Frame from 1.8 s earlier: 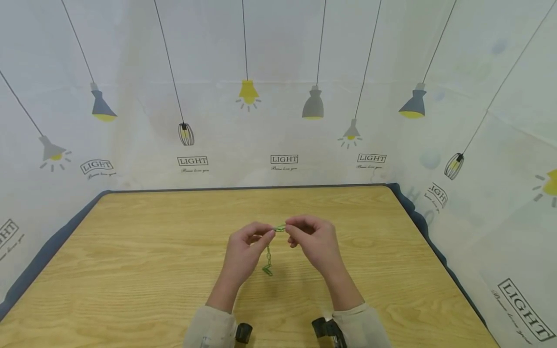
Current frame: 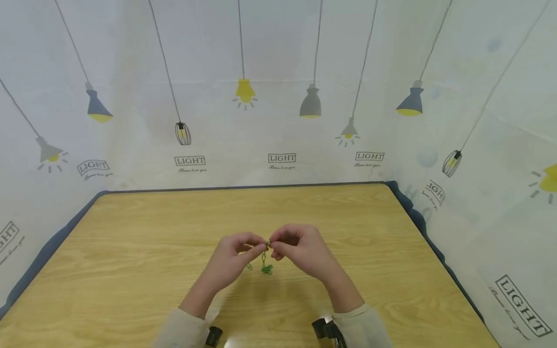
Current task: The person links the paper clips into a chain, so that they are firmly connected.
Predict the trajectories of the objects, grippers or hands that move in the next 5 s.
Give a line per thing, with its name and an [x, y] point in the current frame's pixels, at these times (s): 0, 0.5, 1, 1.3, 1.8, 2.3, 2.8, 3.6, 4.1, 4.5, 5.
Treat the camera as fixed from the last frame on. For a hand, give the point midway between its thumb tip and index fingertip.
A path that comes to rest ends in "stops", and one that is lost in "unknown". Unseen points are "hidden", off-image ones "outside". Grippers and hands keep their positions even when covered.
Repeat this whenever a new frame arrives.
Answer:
green paper clip chain: [265, 264] [258, 272] [254, 272] [253, 272] [254, 272] [255, 273] [254, 274] [261, 269] stops
green paper clip: hidden [255, 246] [255, 246] [255, 246] [256, 247] [259, 250] [262, 233] [273, 241] [274, 243] [275, 245] [281, 241]
left hand: [269, 242] [253, 250] [247, 251] [247, 254] [245, 259] [248, 256] [252, 248] [268, 244] stops
right hand: [272, 241] [271, 237] [258, 236] [258, 239] [257, 243] [262, 248] [266, 229] [277, 236] [279, 241] [280, 241] [287, 237]

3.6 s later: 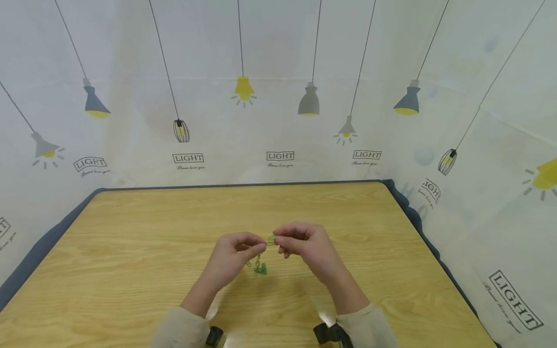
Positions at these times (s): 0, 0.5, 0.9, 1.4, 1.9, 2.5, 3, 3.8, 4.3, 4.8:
green paper clip chain: [259, 266] [262, 265] [262, 265] [262, 265] [274, 269] [266, 270] [258, 277] [246, 279] stops
left hand: [267, 241] [270, 241] [271, 241] [270, 240] [279, 241] [274, 245] [248, 254] [233, 251] stops
right hand: [276, 233] [278, 238] [279, 238] [285, 235] [281, 235] [274, 242] [260, 244] [248, 255] [249, 258] [252, 257]

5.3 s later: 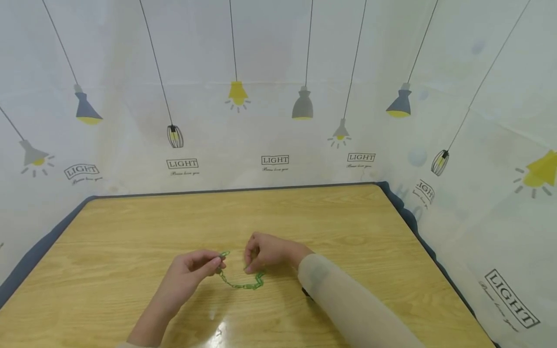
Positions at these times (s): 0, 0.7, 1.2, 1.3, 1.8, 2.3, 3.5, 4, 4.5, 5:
green paper clip chain: [242, 286] [247, 282] [256, 271] [257, 271] [259, 270] stops
green paper clip: [246, 268] [268, 231] [278, 221] [284, 221] [278, 227] [273, 231] [277, 230] [277, 232] [283, 230] [289, 224]
left hand: [226, 254] [244, 243] [264, 233] [264, 232] [269, 235] [269, 234] [272, 232] stops
right hand: [249, 263] [266, 232] [277, 216] [281, 219] [284, 222] [277, 227] [283, 225] [282, 227] [287, 226] [292, 220]

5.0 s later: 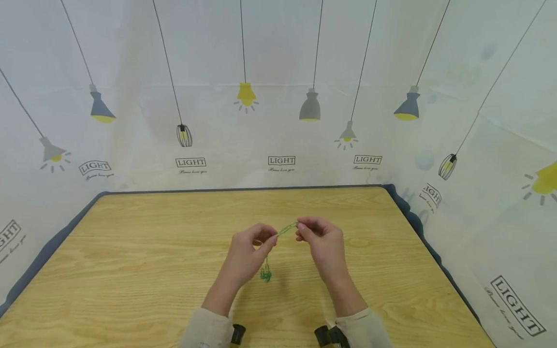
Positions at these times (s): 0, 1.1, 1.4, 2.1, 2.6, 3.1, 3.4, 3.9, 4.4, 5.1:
green paper clip chain: [266, 266] [284, 223] [283, 221] [278, 221] [273, 218] [273, 222] [272, 233] [277, 250] [281, 259] [277, 249]
left hand: [279, 234] [259, 228] [249, 226] [231, 225] [220, 217] [219, 214] [224, 214] [249, 215] [272, 221] [280, 229]
right hand: [297, 220] [325, 207] [329, 206] [332, 205] [332, 207] [331, 207] [324, 208] [310, 211] [295, 216] [289, 219]

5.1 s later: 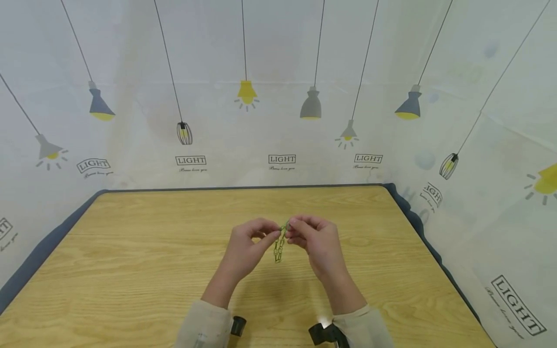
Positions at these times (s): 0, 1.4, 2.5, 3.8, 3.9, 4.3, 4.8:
green paper clip chain: [278, 248] [278, 255] [278, 244] [283, 246] [283, 246] [281, 257] [278, 264]
left hand: [282, 228] [281, 230] [271, 223] [276, 236] [275, 236] [275, 249] [272, 260]
right hand: [290, 218] [282, 222] [286, 224] [289, 237] [289, 238] [285, 249] [284, 259]

